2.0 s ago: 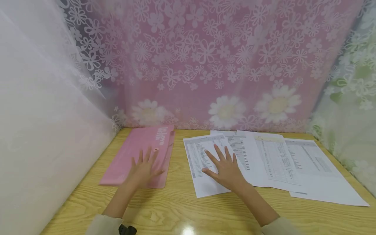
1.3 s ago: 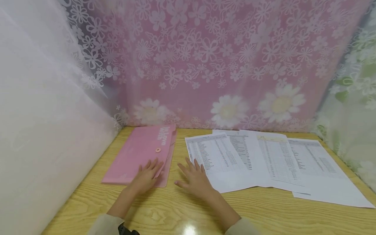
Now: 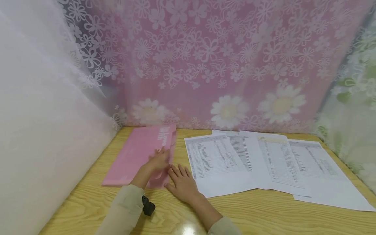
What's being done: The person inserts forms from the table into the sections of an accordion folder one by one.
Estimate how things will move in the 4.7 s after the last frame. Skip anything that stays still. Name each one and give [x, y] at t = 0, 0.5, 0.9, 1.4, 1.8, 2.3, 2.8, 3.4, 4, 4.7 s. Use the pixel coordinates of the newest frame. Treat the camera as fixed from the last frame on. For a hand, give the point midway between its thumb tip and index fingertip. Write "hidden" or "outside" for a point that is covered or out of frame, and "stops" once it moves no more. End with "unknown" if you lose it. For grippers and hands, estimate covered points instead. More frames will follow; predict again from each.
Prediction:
pink plastic accordion folder: [143, 155] [144, 156] [149, 158] [154, 160] stops
left hand: [174, 156] [165, 146] [163, 144] [156, 142] [154, 145] stops
right hand: [171, 176] [171, 177] [175, 182] [180, 187] unknown

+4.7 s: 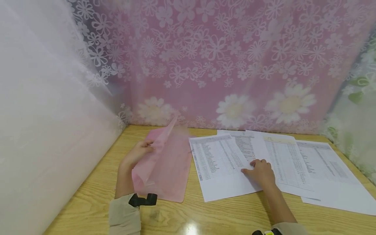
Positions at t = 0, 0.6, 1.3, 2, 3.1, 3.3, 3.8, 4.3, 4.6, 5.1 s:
white printed form: [223, 165] [223, 165] [223, 165] [223, 165] [222, 164] [222, 165] [222, 163] [224, 163] [223, 163] [225, 153]
right hand: [250, 168] [250, 170] [250, 169] [250, 170] [250, 169] [250, 169] [250, 169] [251, 159] [249, 163] [251, 155]

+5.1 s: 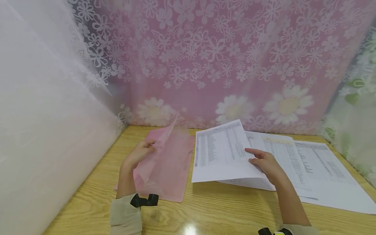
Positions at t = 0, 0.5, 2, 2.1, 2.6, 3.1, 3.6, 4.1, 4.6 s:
pink plastic accordion folder: [161, 161] [160, 161] [154, 162] stops
white printed form: [224, 153] [216, 146] [186, 147] [185, 147] [182, 151] [180, 149] [180, 150] [180, 150] [177, 152]
right hand: [250, 155] [244, 147] [212, 143] [210, 144] [206, 149] [201, 149] [201, 150] [201, 149] [196, 152]

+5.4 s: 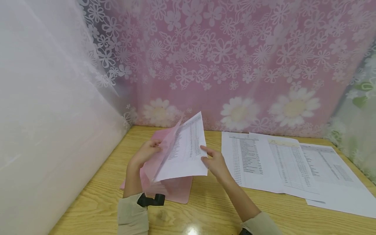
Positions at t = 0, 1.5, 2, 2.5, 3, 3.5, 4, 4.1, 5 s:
white printed form: [184, 150] [184, 150] [180, 152] [181, 151] [178, 151] [176, 150] [177, 151] [177, 152] [178, 155]
left hand: [167, 145] [174, 144] [177, 145] [175, 144] [178, 146] [179, 145] [181, 147] [180, 146] [178, 145]
right hand: [205, 152] [195, 158] [187, 159] [190, 159] [183, 159] [179, 159] [179, 160] [179, 160] [222, 147]

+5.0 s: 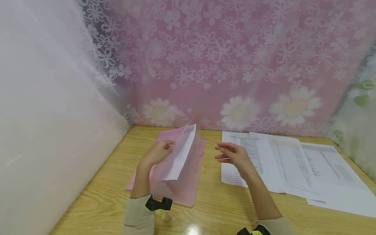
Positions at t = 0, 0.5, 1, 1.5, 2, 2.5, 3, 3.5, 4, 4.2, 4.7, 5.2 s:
right hand: [222, 147] [246, 141] [261, 144] [271, 156] [268, 166] [267, 168] [267, 168] [264, 164] stops

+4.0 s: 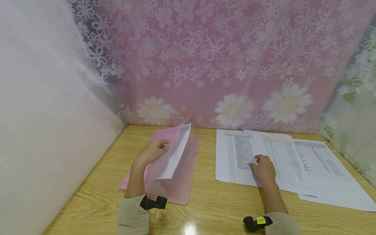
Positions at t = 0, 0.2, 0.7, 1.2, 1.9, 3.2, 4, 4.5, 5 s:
right hand: [256, 162] [257, 161] [258, 160] [259, 161] [257, 161] [268, 161] [292, 164] [276, 163] [267, 160]

